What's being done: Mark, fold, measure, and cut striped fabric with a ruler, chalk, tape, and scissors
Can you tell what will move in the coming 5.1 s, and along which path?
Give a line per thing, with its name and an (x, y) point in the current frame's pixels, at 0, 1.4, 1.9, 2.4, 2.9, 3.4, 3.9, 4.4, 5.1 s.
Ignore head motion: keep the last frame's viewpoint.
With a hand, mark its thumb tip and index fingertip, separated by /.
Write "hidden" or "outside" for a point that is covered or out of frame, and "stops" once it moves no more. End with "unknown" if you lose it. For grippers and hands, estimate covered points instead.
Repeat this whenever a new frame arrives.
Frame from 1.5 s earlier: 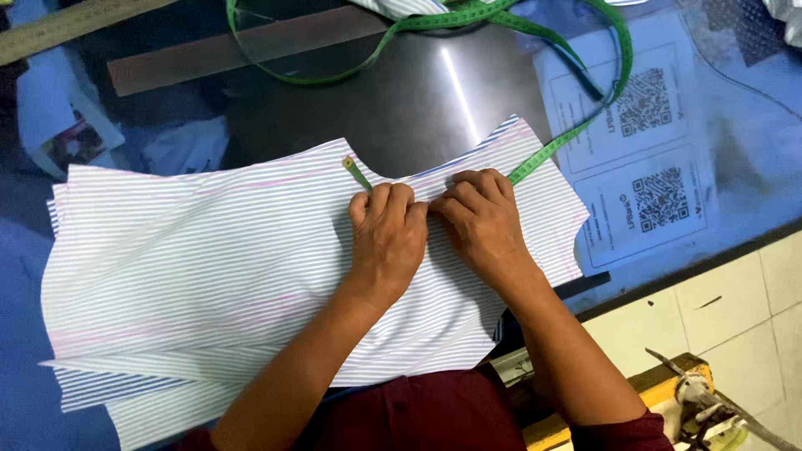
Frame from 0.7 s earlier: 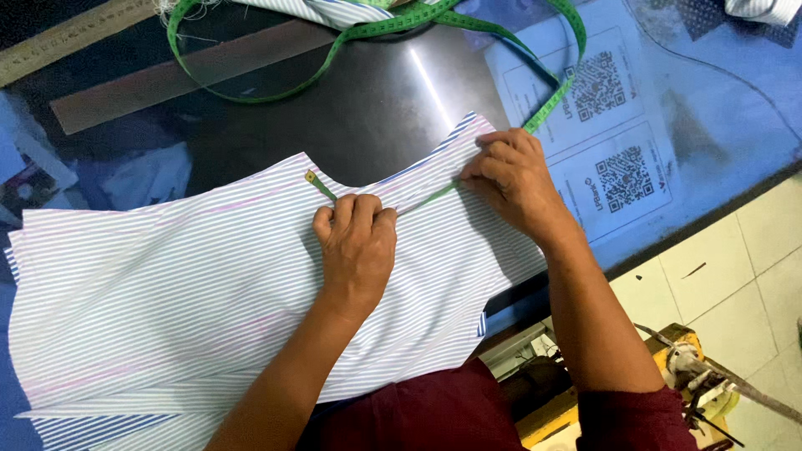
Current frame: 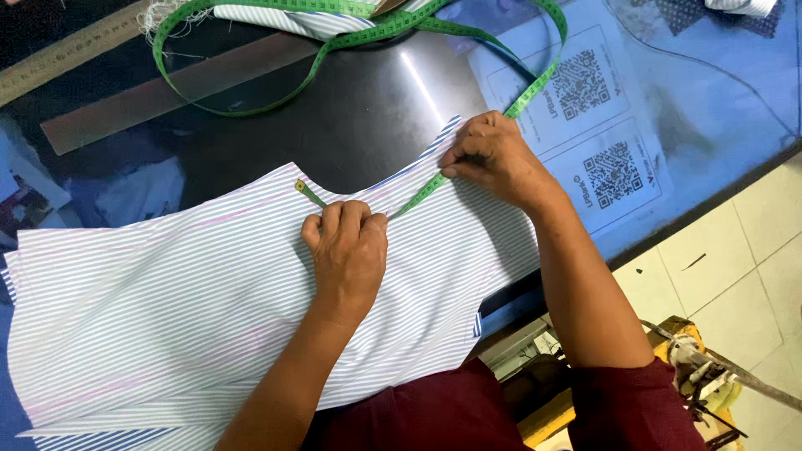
green measuring tape: (429, 25) (391, 43) (385, 38) (339, 54) (321, 52) (326, 50) (321, 51) (323, 52) (329, 50)
cut striped shirt panels: (251, 301) (243, 322) (252, 305) (276, 312) (281, 300) stops
left hand: (371, 219)/(378, 230) (365, 261)/(362, 264) (382, 242)/(370, 244) (307, 239)/(299, 246) (262, 188)/(289, 180) (279, 171)/(279, 178) (273, 174)/(279, 180) (270, 183)/(276, 198) (314, 206)/(317, 205)
right hand: (438, 173)/(444, 165) (465, 204)/(462, 193) (499, 143)/(500, 138) (331, 182)/(333, 178) (311, 194)/(314, 194) (309, 192)/(314, 192) (308, 198)/(317, 198) (339, 225)/(341, 219) (353, 213)/(348, 209)

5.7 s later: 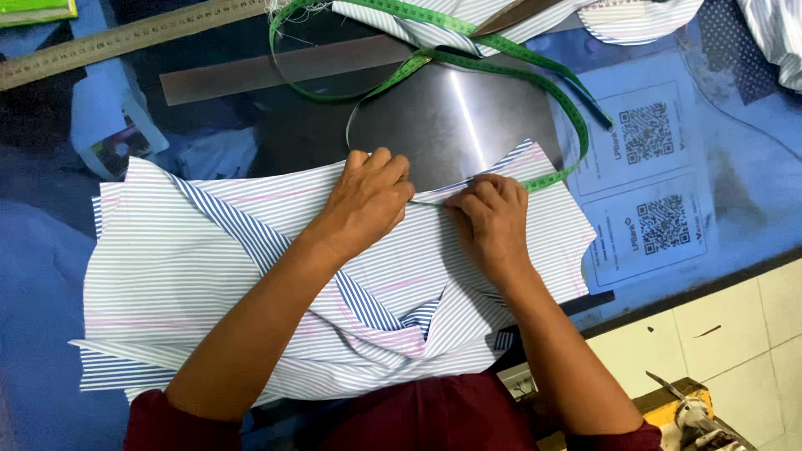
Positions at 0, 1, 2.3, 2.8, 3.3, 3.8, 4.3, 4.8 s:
green measuring tape: (449, 59) (440, 59) (427, 58) (427, 60) (427, 59) (431, 61) (431, 61) (448, 59)
left hand: (404, 199)/(395, 205) (434, 204)/(438, 205) (472, 196)/(471, 200) (467, 195)/(471, 198) (470, 193)/(476, 198) (468, 197)/(476, 204) (468, 198)/(477, 206) (506, 184)/(520, 151)
right hand: (449, 207)/(449, 206) (490, 186)/(495, 187) (550, 158)/(552, 154) (541, 149)/(544, 142) (535, 151)/(541, 144) (545, 154)/(552, 146) (549, 154)/(555, 145) (582, 107)/(579, 103)

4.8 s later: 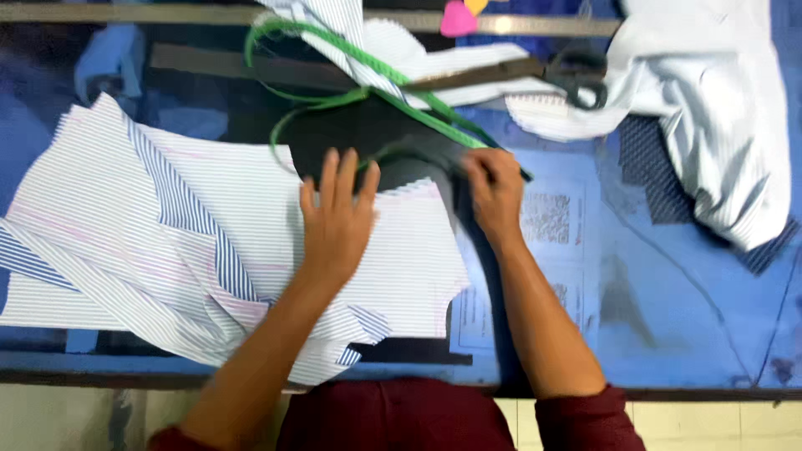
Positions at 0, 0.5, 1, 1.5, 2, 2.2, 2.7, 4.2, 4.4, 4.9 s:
cut striped shirt panels: (232, 238) (212, 247) (226, 237) (241, 235) (252, 235) (261, 239) (301, 260) (273, 241) (277, 248) (289, 244)
left hand: (374, 200)/(374, 167) (343, 342)/(338, 319) (347, 287)/(333, 253) (177, 298)/(159, 260) (166, 325)/(172, 294) (95, 267)/(89, 254) (62, 286)/(57, 280) (117, 260)/(111, 228) (195, 322)/(215, 273) (210, 271)/(208, 239)
right hand: (465, 161)/(465, 157) (436, 249)/(433, 238) (375, 282)/(384, 287) (412, 298)/(427, 300) (426, 315)/(440, 316) (410, 311)/(440, 312) (438, 320)/(447, 337) (229, 289)/(236, 275) (259, 286)/(264, 276) (277, 291)/(290, 296)

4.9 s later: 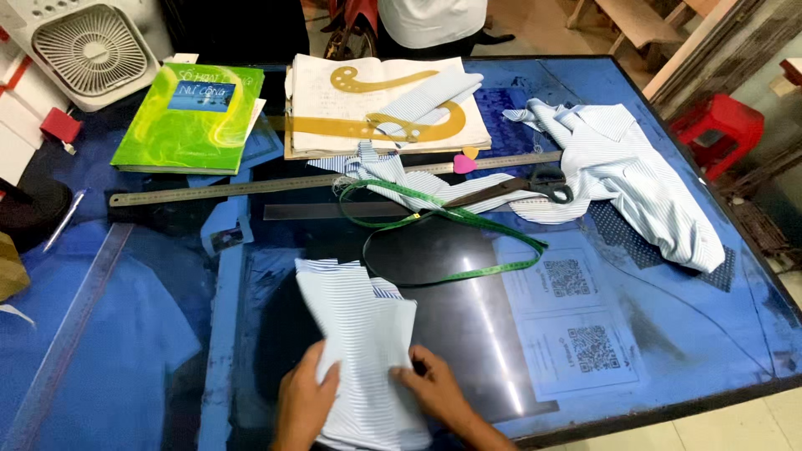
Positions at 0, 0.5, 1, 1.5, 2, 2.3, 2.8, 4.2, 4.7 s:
cut striped shirt panels: (361, 351) (425, 315) (402, 130) stops
large striped fabric remnant: (620, 169) (620, 169) (620, 169) (624, 173) (599, 298) (579, 310) (564, 335) (542, 333) (573, 307)
dark-bladed tailor's scissors: (514, 187) (514, 187) (514, 187) (514, 187) (514, 187) (514, 187) (514, 187) (532, 163) (536, 179)
shiny-bladed tailor's scissors: hidden hidden hidden hidden (524, 201) (524, 201) (523, 214) (536, 168) (540, 182)
left hand: (337, 366)/(329, 341) (356, 339)/(371, 344) (438, 334)/(442, 336) (549, 284)/(547, 264) (527, 250)/(520, 234) (514, 329)/(511, 315) (465, 364)/(475, 367) (538, 279)/(534, 276) (580, 337)/(575, 342)
right hand: (396, 371)/(407, 374) (455, 275)/(450, 259) (416, 198)/(412, 201) (684, 259)/(680, 257) (520, 381)/(531, 386) (543, 302)/(527, 310) (517, 274)/(523, 251) (531, 176)/(530, 156) (540, 188)/(520, 178)

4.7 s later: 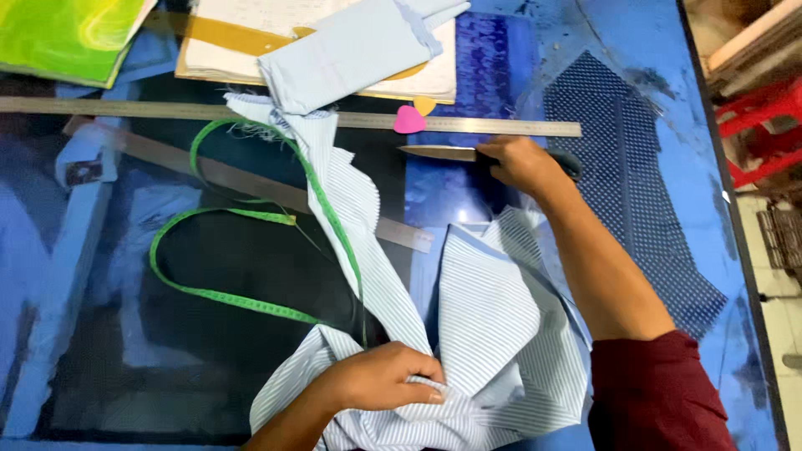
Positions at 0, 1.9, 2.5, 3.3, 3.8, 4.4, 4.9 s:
green measuring tape: (282, 213) (311, 164) (382, 157) stops
large striped fabric remnant: (464, 345) (373, 384) (378, 374) (269, 347) (225, 352) (136, 390) (251, 330)
shiny-bladed tailor's scissors: (499, 160) (521, 165) stops
short clear plastic ruler: (251, 184) (251, 184) (237, 181) (236, 152) stops
left hand: (440, 397)/(439, 395) (329, 92)/(337, 89) (348, 222)/(321, 178) (73, 293)/(71, 294) (114, 338)/(65, 328) (256, 326)/(215, 283) (289, 299)/(287, 246)
right hand: (496, 169)/(475, 151) (390, 427)/(449, 388) (391, 415)/(442, 386) (478, 377)/(518, 361) (413, 359)/(418, 360) (344, 311)/(327, 262) (426, 295)/(425, 289)

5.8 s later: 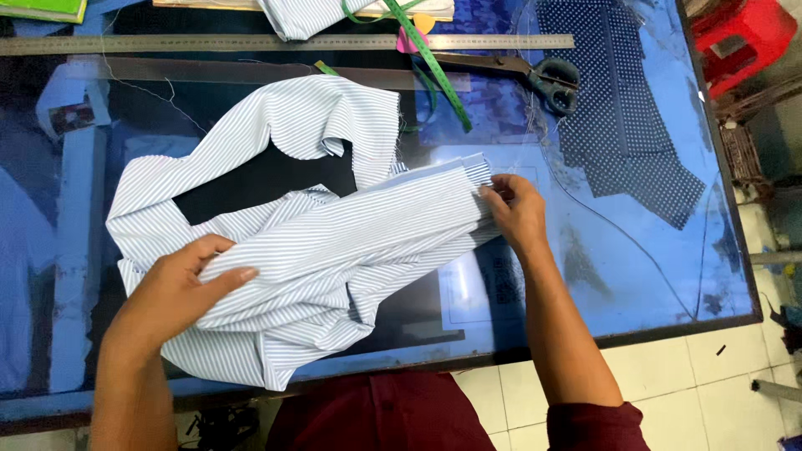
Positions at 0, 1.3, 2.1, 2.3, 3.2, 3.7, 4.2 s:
large striped fabric remnant: (313, 238) (320, 218) (332, 223) (359, 232) (334, 77) (291, 192) (275, 198)
left hand: (248, 273)/(247, 260) (57, 113)/(61, 118) (374, 271)/(374, 215) (422, 358)/(422, 343) (31, 35)/(22, 38) (89, 344)/(117, 310) (53, 277)/(42, 282)
right hand: (483, 192)/(491, 182) (669, 274)/(672, 284) (749, 275)/(742, 225) (734, 248)/(733, 222) (608, 63)/(622, 80) (620, 259)/(601, 261) (527, 208)/(527, 210)

